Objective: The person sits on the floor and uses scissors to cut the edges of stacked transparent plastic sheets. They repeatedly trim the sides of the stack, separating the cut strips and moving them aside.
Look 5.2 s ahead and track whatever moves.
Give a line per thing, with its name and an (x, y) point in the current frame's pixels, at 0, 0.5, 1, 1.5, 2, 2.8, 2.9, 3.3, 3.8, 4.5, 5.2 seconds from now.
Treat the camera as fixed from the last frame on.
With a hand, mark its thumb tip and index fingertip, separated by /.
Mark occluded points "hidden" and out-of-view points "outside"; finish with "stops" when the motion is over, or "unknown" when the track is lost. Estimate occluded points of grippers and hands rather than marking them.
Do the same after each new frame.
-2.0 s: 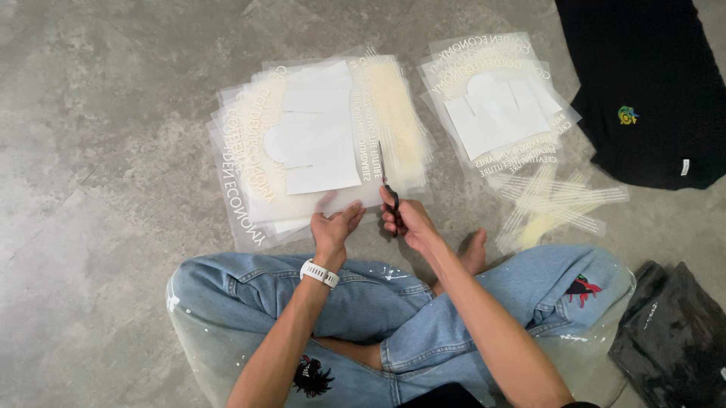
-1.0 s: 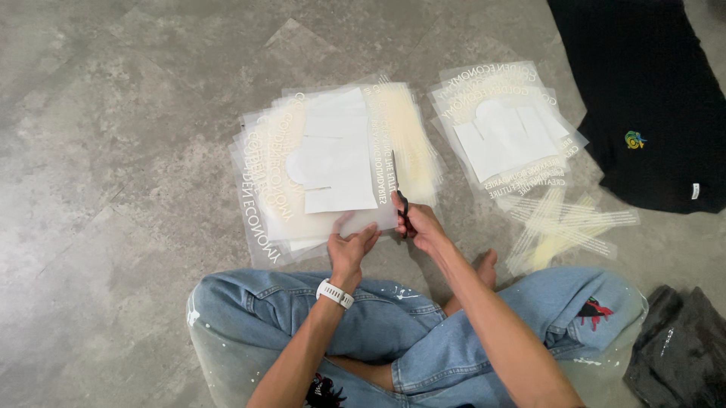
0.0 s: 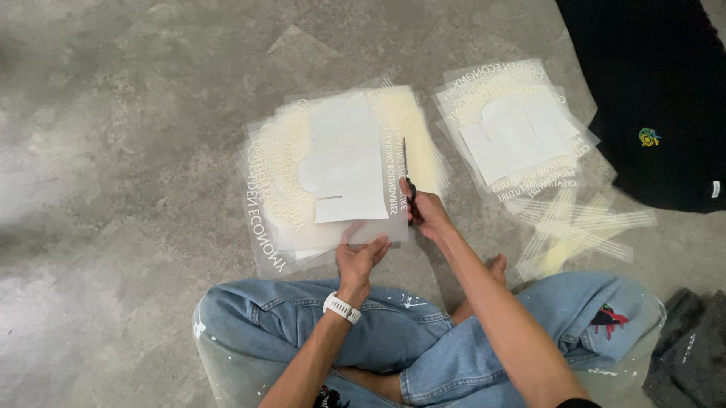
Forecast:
black and red scissors: (408, 181) (408, 175) (414, 160) (407, 151) (414, 148) (429, 183) (470, 179) (585, 260) (413, 190) (429, 170) (556, 77)
printed transparent sheet: (339, 178) (340, 179) (344, 181) (342, 185) (337, 183) (333, 183) (333, 183) (333, 183) (333, 183) (350, 172) (565, 62)
narrow cut plastic strip: hidden hidden hidden hidden (419, 189) (416, 190) (453, 177) (571, 258) (569, 249) (569, 249) hidden
left hand: (385, 237)/(361, 223) (385, 236)/(361, 222) (389, 241)/(366, 225) (386, 244)/(364, 230) (383, 242)/(362, 231) (386, 257)/(372, 209) (383, 251)/(374, 210) (387, 255)/(366, 207) (383, 250)/(369, 206) (373, 242)/(363, 210) (393, 246)/(400, 231)
right hand: (396, 178)/(406, 200) (396, 175)/(407, 193) (404, 156)/(413, 178) (396, 149)/(406, 169) (398, 157)/(409, 173) (420, 204)/(435, 201) (456, 193)/(473, 194) (563, 226)/(567, 262) (402, 218)/(420, 210) (414, 198)/(425, 194) (603, 69)/(602, 72)

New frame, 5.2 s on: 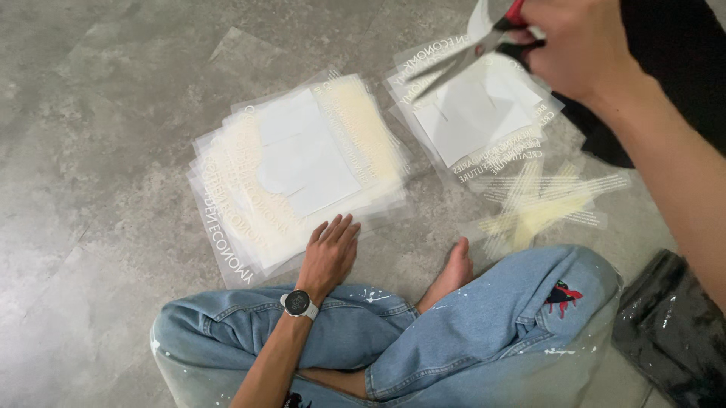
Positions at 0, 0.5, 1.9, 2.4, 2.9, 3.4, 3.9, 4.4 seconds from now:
black and red scissors: (485, 45) (488, 136) (503, 143) (398, 186) (399, 189) (401, 172) (394, 206) (389, 205)
printed transparent sheet: (488, 28) (450, 105) (476, 94) stops
printed transparent sheet: (304, 168) (304, 168) (304, 168) (304, 168) (300, 167) (304, 169) (298, 176) (288, 191)
left hand: (354, 240)/(359, 225) (339, 234)/(323, 207) (339, 225)/(319, 200) (324, 228)/(323, 205) (309, 234)/(313, 216) (331, 231)/(324, 217) (311, 221)/(329, 231) (328, 237)/(322, 204)
right hand: (532, 30)/(529, 34) (510, 139)/(502, 133) (475, 150)/(475, 161) (374, 197)/(379, 210) (372, 190)/(375, 200) (376, 188)/(379, 193) (364, 217)/(368, 222) (360, 213)/(366, 220)

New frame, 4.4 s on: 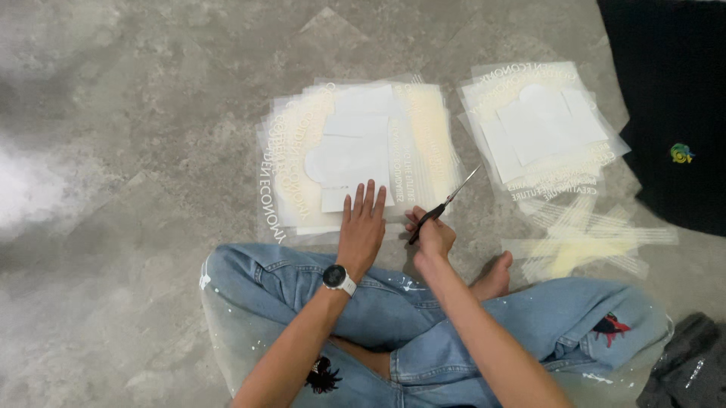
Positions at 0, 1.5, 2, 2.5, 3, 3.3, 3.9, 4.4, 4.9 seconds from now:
black and red scissors: (442, 205) (423, 240) (424, 232) (422, 226) (423, 217) (423, 208) (420, 197) (420, 189) (418, 181)
left hand: (379, 220)/(383, 188) (382, 230)/(409, 205) stops
right hand: (413, 206)/(416, 214) (411, 249)/(418, 274) (412, 237)/(418, 263) (411, 233)/(418, 258) (412, 223)/(419, 246) (412, 208)/(419, 233) (410, 199)/(416, 223) (408, 195)/(416, 216) (406, 180)/(422, 203)

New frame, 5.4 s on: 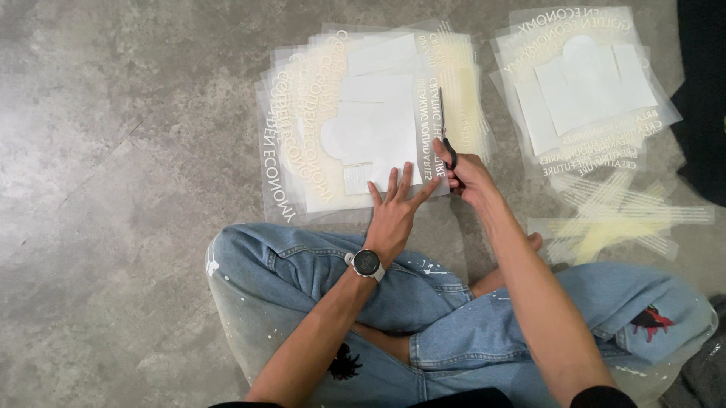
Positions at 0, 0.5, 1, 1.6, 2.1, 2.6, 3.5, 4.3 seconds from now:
black and red scissors: (445, 136) (446, 124) (448, 110) (494, 146) (546, 157) (648, 221) (682, 77) (659, 135)
printed transparent sheet: (369, 137) (370, 138) (373, 139) (374, 139) (374, 139) (374, 139) (585, 51) (591, 101)
narrow cut plastic strip: hidden hidden hidden (464, 146) (524, 137) (628, 216) (638, 209) (638, 209)
left hand: (402, 208)/(439, 177) (402, 210)/(439, 178) (405, 212)/(442, 181) (405, 206)/(435, 176) (408, 202)/(434, 176) (411, 199)/(436, 171) (426, 186)/(414, 136) (410, 185)/(407, 149)
right hand: (428, 138)/(443, 164) (428, 125)/(444, 152) (426, 109)/(444, 135) (456, 165)/(496, 164) (522, 161)/(534, 167) (617, 208)/(632, 238) (620, 88)/(639, 93) (625, 125)/(622, 143)

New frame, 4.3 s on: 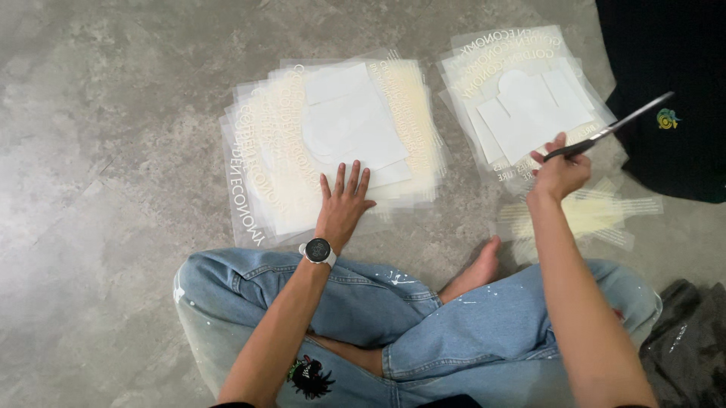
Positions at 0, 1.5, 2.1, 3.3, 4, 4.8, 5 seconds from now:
black and red scissors: (594, 138) (412, 242) (424, 218) (414, 216) (417, 202) (418, 195) (416, 187)
printed transparent sheet: (348, 127) (342, 145) stops
left hand: (374, 203)/(369, 170) (344, 196)/(344, 189) (342, 202)/(343, 195) (360, 214)/(386, 188) stops
right hand: (563, 132)/(564, 148) (408, 249)/(410, 276) (416, 217)/(421, 243) (404, 221)/(410, 244) (407, 202)/(413, 228) (405, 199)/(418, 222) (406, 189)/(416, 214)

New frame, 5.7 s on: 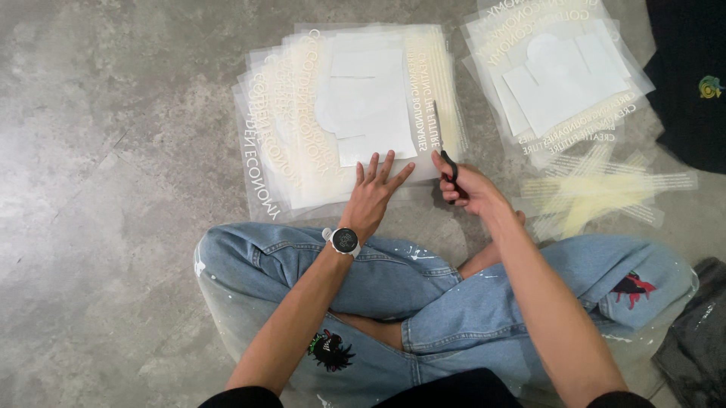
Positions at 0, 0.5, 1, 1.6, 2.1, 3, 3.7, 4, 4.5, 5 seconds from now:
black and red scissors: (441, 148) (442, 138) (444, 123) (446, 110) (452, 102) (451, 84) (458, 136) (462, 138) (500, 126) (642, 174)
printed transparent sheet: (363, 114) (367, 117) (367, 118) (370, 119) (377, 120) (379, 122) (372, 123) stops
narrow cut plastic strip: hidden hidden hidden hidden (453, 86) (453, 86) (472, 132) (469, 138) (535, 113) (639, 191)
left hand: (379, 193)/(415, 163) (381, 194)/(417, 165) (384, 198)/(420, 169) (389, 196)/(424, 171) (393, 198)/(428, 176) (396, 203)/(430, 179) (386, 193)/(404, 163) (386, 198)/(408, 169) stops
right hand: (430, 151)/(442, 176) (427, 135)/(443, 163) (429, 118)/(441, 153) (430, 105)/(444, 139) (435, 93)/(446, 129) (433, 83)/(450, 110) (450, 152)/(475, 148) (461, 156)/(484, 149) (503, 137)/(518, 141) (602, 182)/(621, 200)

